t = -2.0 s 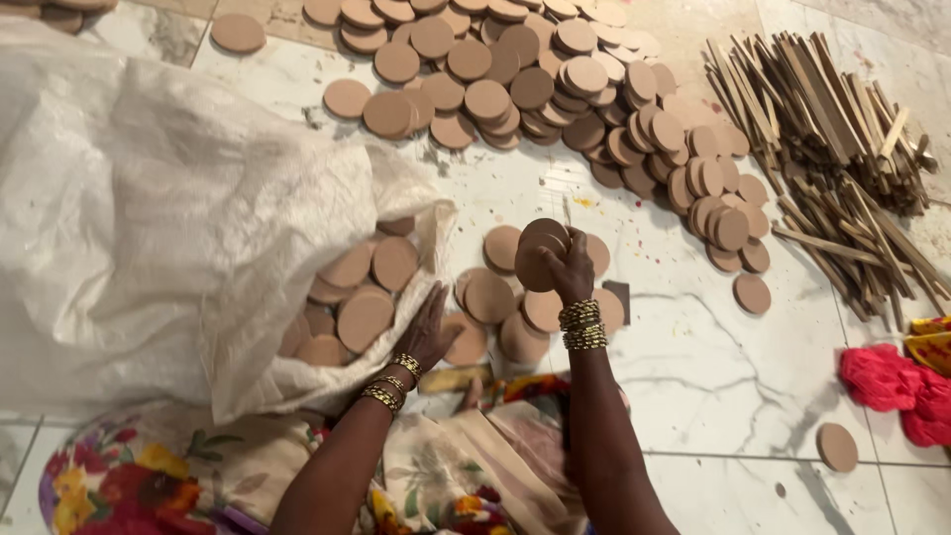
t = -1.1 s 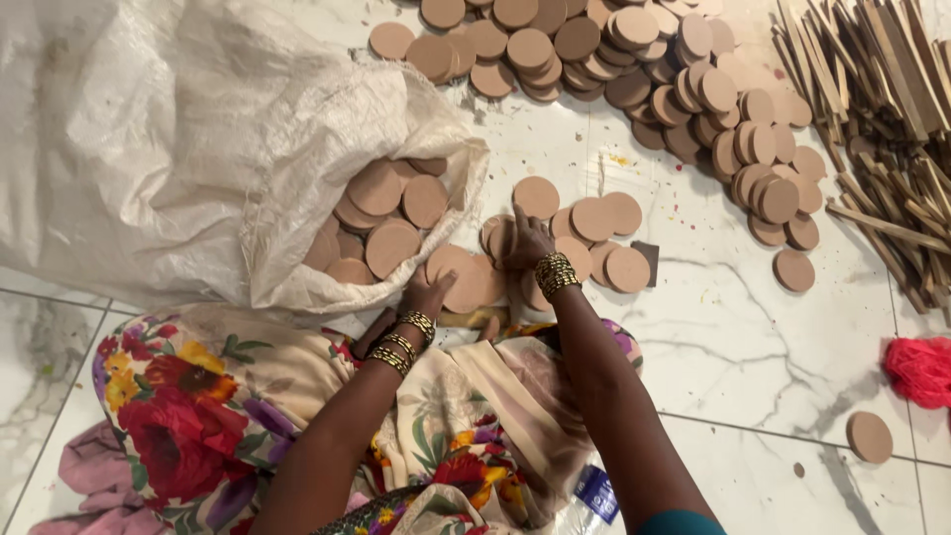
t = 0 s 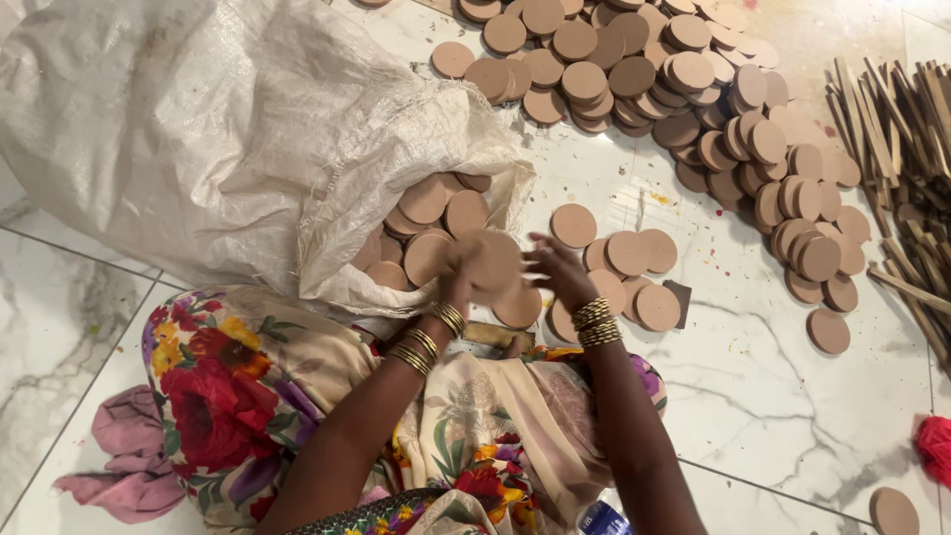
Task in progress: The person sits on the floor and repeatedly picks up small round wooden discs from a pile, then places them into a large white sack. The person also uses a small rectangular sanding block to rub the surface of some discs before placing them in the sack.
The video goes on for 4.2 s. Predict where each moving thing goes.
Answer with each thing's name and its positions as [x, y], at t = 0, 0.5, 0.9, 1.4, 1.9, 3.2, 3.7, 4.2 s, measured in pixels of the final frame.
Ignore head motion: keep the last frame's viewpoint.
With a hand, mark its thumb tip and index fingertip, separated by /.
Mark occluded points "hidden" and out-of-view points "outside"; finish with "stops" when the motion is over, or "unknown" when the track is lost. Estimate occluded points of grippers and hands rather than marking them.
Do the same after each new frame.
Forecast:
large white woven sack: [260, 156] [260, 156] [260, 156] [260, 156] [260, 156] [286, 166] [303, 156] [303, 156]
yellowish rectangular sanding block: [495, 336] [495, 336] [495, 336] [495, 336] [495, 336] [495, 336] [517, 349] [524, 339]
small stack of wooden discs: [484, 265] [431, 249] [429, 259] stops
small stack of wooden discs: [569, 318] [569, 318] [569, 318] [575, 308] [567, 316] [422, 198] stops
left hand: [479, 249]/[474, 245] [443, 208]/[433, 194] [513, 318]/[535, 271] [510, 337]/[535, 280] [516, 325]/[497, 285] [387, 143]/[394, 143] [515, 359]/[502, 345] [504, 342]/[510, 340]
right hand: [543, 249]/[531, 238] [596, 250]/[597, 242] [583, 278]/[603, 262] [576, 286]/[602, 270] [559, 319]/[575, 305] [567, 253]/[562, 249] [631, 260]/[665, 260] [583, 259]/[622, 237]

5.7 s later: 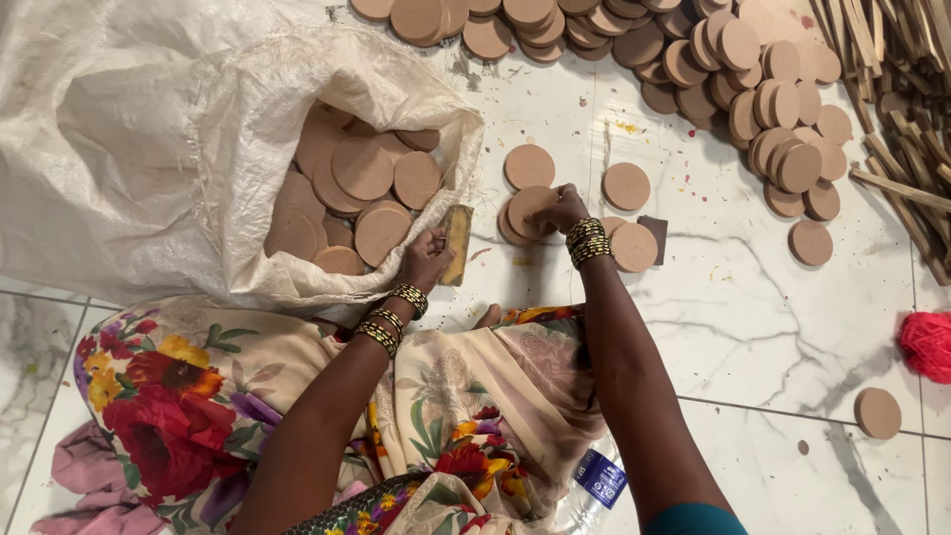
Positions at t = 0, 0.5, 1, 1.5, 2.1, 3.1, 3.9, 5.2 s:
large white woven sack: [223, 149] [223, 149] [223, 149] [223, 149] [223, 149] [166, 133] [195, 134] [99, 108]
yellowish rectangular sanding block: [455, 245] [484, 242] hidden hidden [575, 299] stops
small stack of wooden discs: [530, 213] [563, 183] [473, 246] [485, 253] [487, 255] [379, 136] [379, 136] hidden
round wooden disc: [529, 166] [529, 166] [527, 170] [546, 169] [618, 181] [391, 112] [391, 112] hidden
round wooden disc: [626, 186] [626, 186] [626, 186] [626, 186] [617, 186] [389, 119] [389, 119] hidden
pair of wooden discs: [632, 247] [632, 247] [632, 247] [632, 247] [632, 247] [632, 247] [566, 226] [383, 116]
left hand: [458, 245]/[452, 228] [484, 248]/[480, 231] [477, 247]/[470, 240] [485, 259]/[478, 253] [488, 260]/[481, 252] [331, 182]/[332, 174] [398, 212]/[392, 201] [278, 61]/[301, 42]
right hand: [521, 215]/[542, 193] [561, 176]/[569, 169] [513, 172]/[536, 149] [525, 166]/[583, 130] [597, 177]/[640, 171] [499, 155]/[513, 125] [549, 242]/[585, 200] [383, 128]/[404, 105]

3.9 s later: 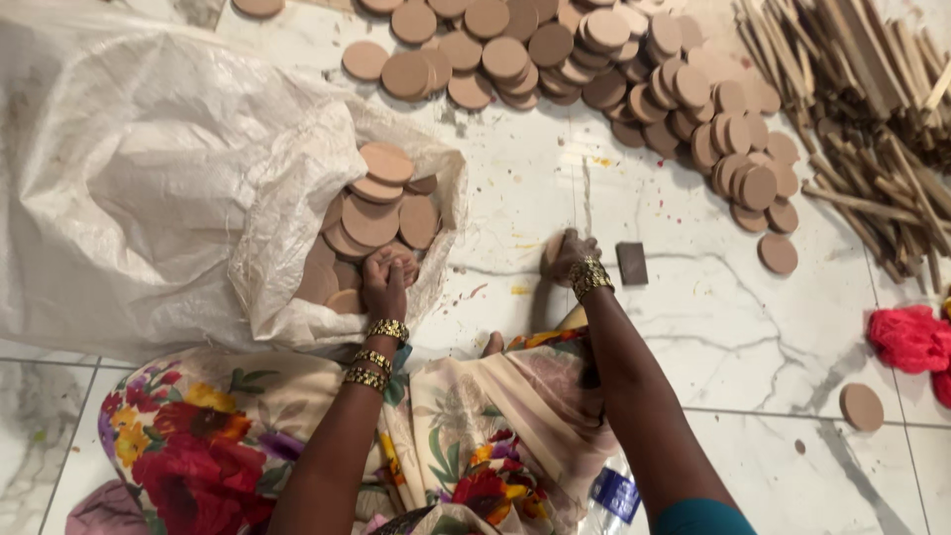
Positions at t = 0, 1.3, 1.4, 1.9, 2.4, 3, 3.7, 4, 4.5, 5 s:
large white woven sack: [208, 193] [135, 177] [128, 176] [134, 168] [100, 168] [68, 128] [53, 126] [65, 119] [121, 166] [122, 174]
pair of wooden discs: [557, 254] [385, 166] [373, 176] hidden hidden hidden hidden hidden hidden hidden
left hand: [397, 252]/[391, 242] [290, 123]/[307, 105] [282, 118]/[301, 96] [423, 227]/[432, 212] [416, 268]/[354, 220] [266, 261]/[253, 229] [346, 240]/[301, 198] [330, 242]/[295, 206] [328, 242]/[285, 200] [323, 242]/[288, 202]
right hand: [541, 271]/[570, 230] [380, 176]/[398, 154] [374, 182]/[381, 161] [354, 226]/[376, 193] [348, 296]/[354, 254] [262, 264]/[267, 225] [353, 259]/[366, 222] [305, 251]/[315, 214] [409, 244]/[429, 214] [432, 238]/[434, 241]

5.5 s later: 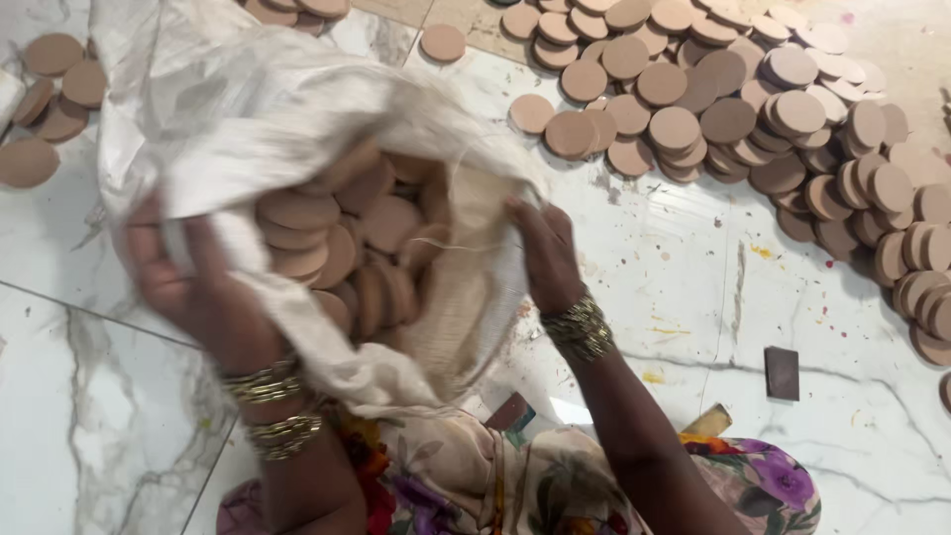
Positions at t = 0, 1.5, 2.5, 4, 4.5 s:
large white woven sack: [305, 201] [324, 278] [353, 255] [433, 237] [468, 194]
loose bunch of wooden discs: hidden hidden [764, 162] [764, 162] [797, 111]
left hand: [196, 204]/[179, 184] [502, 283]/[487, 231] [495, 273]/[489, 220] [559, 320]/[543, 283] [549, 337]/[531, 302]
right hand: [523, 199]/[509, 208] [571, 302]/[573, 301] [560, 312]/[563, 322] [685, 323]/[701, 295] [740, 122]/[776, 91]

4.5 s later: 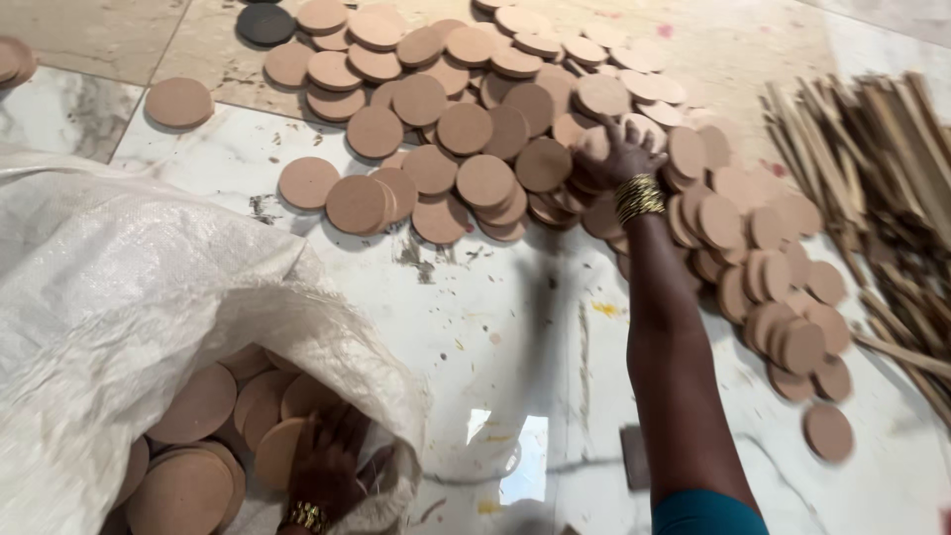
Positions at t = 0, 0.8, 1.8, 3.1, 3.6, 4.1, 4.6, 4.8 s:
loose bunch of wooden discs: [602, 156] [562, 222] [588, 425] stops
small stack of wooden discs: [358, 204] [358, 204] [358, 204] [443, 342] [451, 409] stops
loose bunch of wooden discs: hidden hidden [513, 128] [513, 128] [497, 135] [505, 245] stops
loose bunch of wooden discs: hidden hidden hidden [614, 198] [614, 198] [614, 198] [622, 214] [625, 222]
left hand: [386, 450]/[361, 406] [381, 447]/[355, 407] [381, 452]/[354, 412] [390, 442]/[370, 404] [383, 460]/[356, 438] [379, 447]/[356, 415] [373, 458]/[352, 430] [366, 466]/[343, 450]
right hand: [571, 155]/[603, 116] [551, 231]/[550, 204] [520, 219]/[534, 186] [429, 310]/[446, 287] [482, 123]/[517, 91] [482, 275]/[482, 246] [587, 194]/[628, 154] [592, 193]/[627, 154]

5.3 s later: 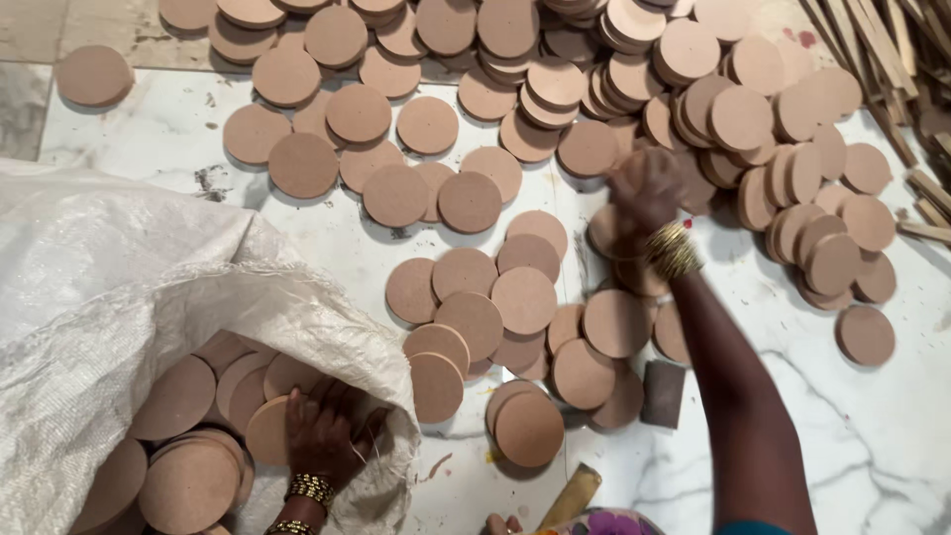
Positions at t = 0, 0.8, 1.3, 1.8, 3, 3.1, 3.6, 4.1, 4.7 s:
large white woven sack: [163, 342] [163, 342] [163, 342] [163, 342] [94, 378] [94, 368] [110, 362] [120, 355] [101, 374]
small stack of wooden discs: [432, 379] [432, 379] [432, 379] [432, 379] [432, 379] [432, 379] [425, 442] [432, 433] [414, 447]
loose bunch of wooden discs: [446, 193] [446, 193] [448, 207] [443, 292] stops
loose bunch of wooden discs: [636, 230] [623, 260] stops
left hand: [379, 413]/[351, 392] [374, 423]/[366, 399] [375, 409]/[357, 379] [375, 386]/[375, 348] [365, 435]/[335, 402] [368, 426]/[342, 395] [413, 394]/[408, 370] [421, 380]/[423, 362] [378, 421]/[371, 399]
right hand: [603, 176]/[641, 141] [528, 133]/[552, 96] [475, 186]/[480, 155] [449, 339]/[445, 307] [493, 399]/[504, 353] [496, 399]/[507, 359] [433, 379]/[452, 316] [426, 381]/[447, 321] [403, 387]/[437, 339]

